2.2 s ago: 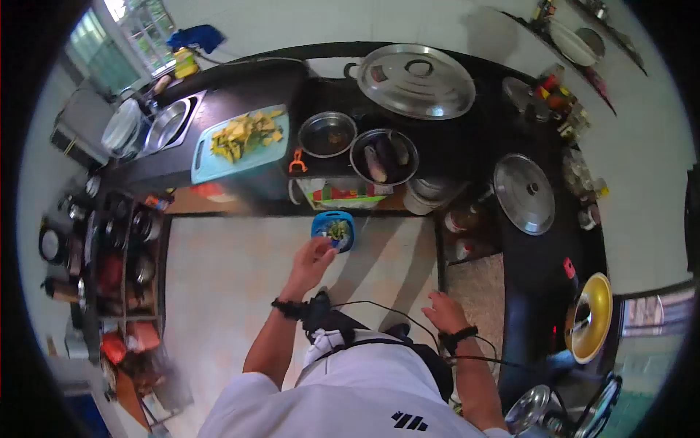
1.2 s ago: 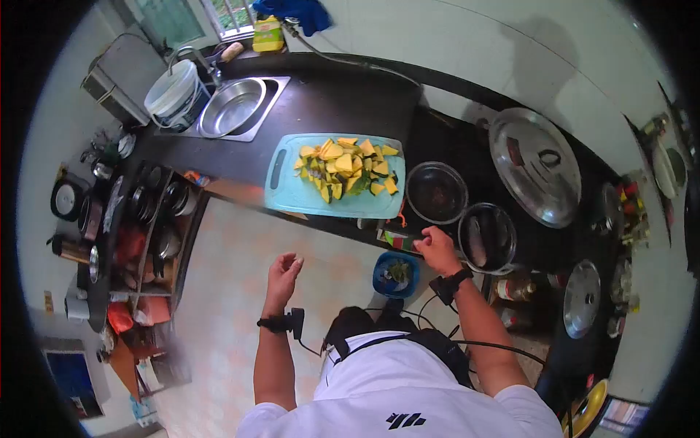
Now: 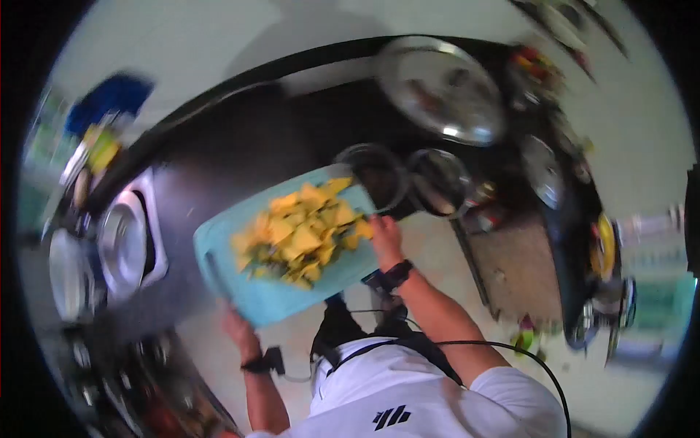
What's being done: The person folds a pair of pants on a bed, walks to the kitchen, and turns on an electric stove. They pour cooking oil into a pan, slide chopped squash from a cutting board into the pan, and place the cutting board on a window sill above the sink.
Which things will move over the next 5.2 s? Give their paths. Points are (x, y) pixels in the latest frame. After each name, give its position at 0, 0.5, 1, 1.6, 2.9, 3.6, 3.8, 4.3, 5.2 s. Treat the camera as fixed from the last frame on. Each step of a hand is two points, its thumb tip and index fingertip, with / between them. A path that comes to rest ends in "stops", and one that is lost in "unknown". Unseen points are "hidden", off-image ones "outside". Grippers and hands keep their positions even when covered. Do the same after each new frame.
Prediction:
light blue cutting board: (289, 246) (300, 227) (310, 232) (293, 233) (219, 282) (225, 283) (210, 277) (183, 269) (146, 265)
chopped squash pieces: (301, 233) (324, 225) (328, 233) (293, 254) (181, 379) (197, 372) (301, 346) (372, 394) (405, 395)
metal spatula: (613, 266) (613, 266) (613, 266) (613, 266) (408, 390) outside stops
left hand: (229, 305)/(229, 296) (195, 268)/(191, 240) (218, 216)/(224, 187) (201, 192)/(219, 189) (135, 237)/(175, 225) (141, 239)/(189, 220) (121, 236)/(168, 212) (97, 231)/(143, 196) (73, 228)/(114, 179)
right hand: (372, 216)/(370, 224) (414, 261)/(401, 268) (435, 307)/(424, 309) (421, 328)/(405, 313) (405, 377)/(425, 376) (288, 281)/(325, 273) (350, 285)/(398, 278) (378, 300)/(422, 294) (433, 275)/(456, 272)

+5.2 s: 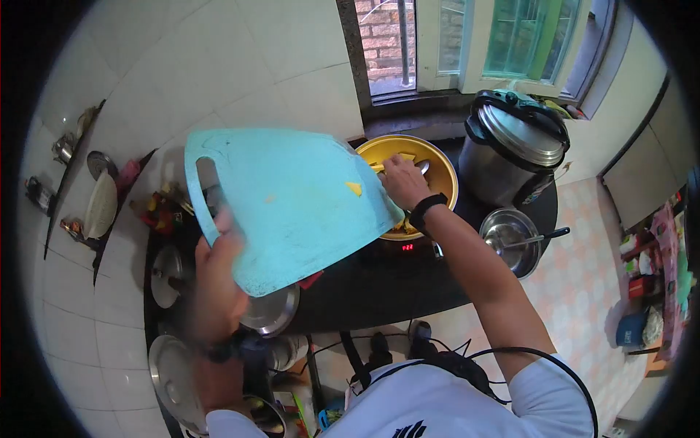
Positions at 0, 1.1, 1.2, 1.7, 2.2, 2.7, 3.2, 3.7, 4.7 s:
light blue cutting board: (293, 206) (279, 210) (279, 204) (293, 199) (280, 206) (255, 222) (236, 294) outside hidden
chopped squash pieces: (402, 162) (384, 183) (384, 183) (384, 183) (384, 183) (384, 183) (384, 183) (384, 183) hidden
left hand: (233, 233)/(248, 200) (236, 250)/(248, 214) (243, 246)/(252, 210) (270, 247)/(272, 205) (258, 252)/(262, 213) (213, 276)/(216, 235) (214, 394)/(202, 347) outside unknown
right hand: (379, 176)/(383, 167) (352, 190)/(356, 187) (360, 178)/(366, 173) (296, 213)/(289, 197) (342, 194)/(343, 184) (403, 194)/(406, 190) (370, 213)/(367, 207) (302, 396)/(292, 388) unknown

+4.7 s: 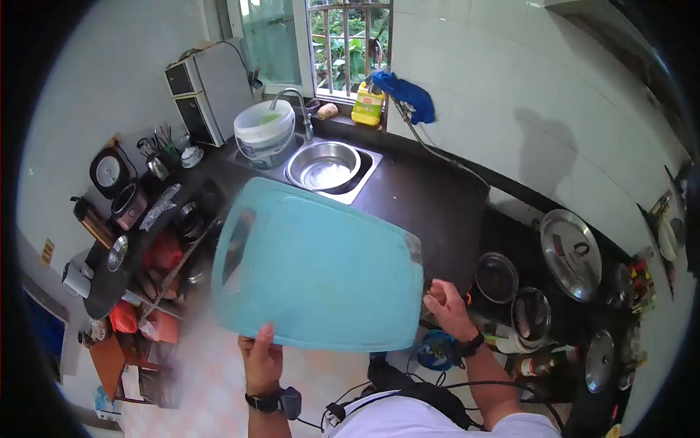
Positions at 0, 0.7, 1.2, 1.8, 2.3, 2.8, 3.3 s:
light blue cutting board: (319, 268) (298, 207) (306, 146) (319, 45) (329, 37) (336, 40) (328, 46)
left hand: (269, 329)/(262, 308) (236, 205)/(239, 199) (247, 131)/(263, 130) (239, 157)/(247, 158) (214, 170)/(225, 170) (220, 171)/(230, 173) (224, 171)/(227, 175)
right hand: (426, 299)/(432, 285) (369, 203)/(369, 207) (348, 152)/(350, 157) (336, 44)/(344, 49) (344, 37)/(351, 41) (351, 38)/(359, 43) (357, 86)/(359, 87)

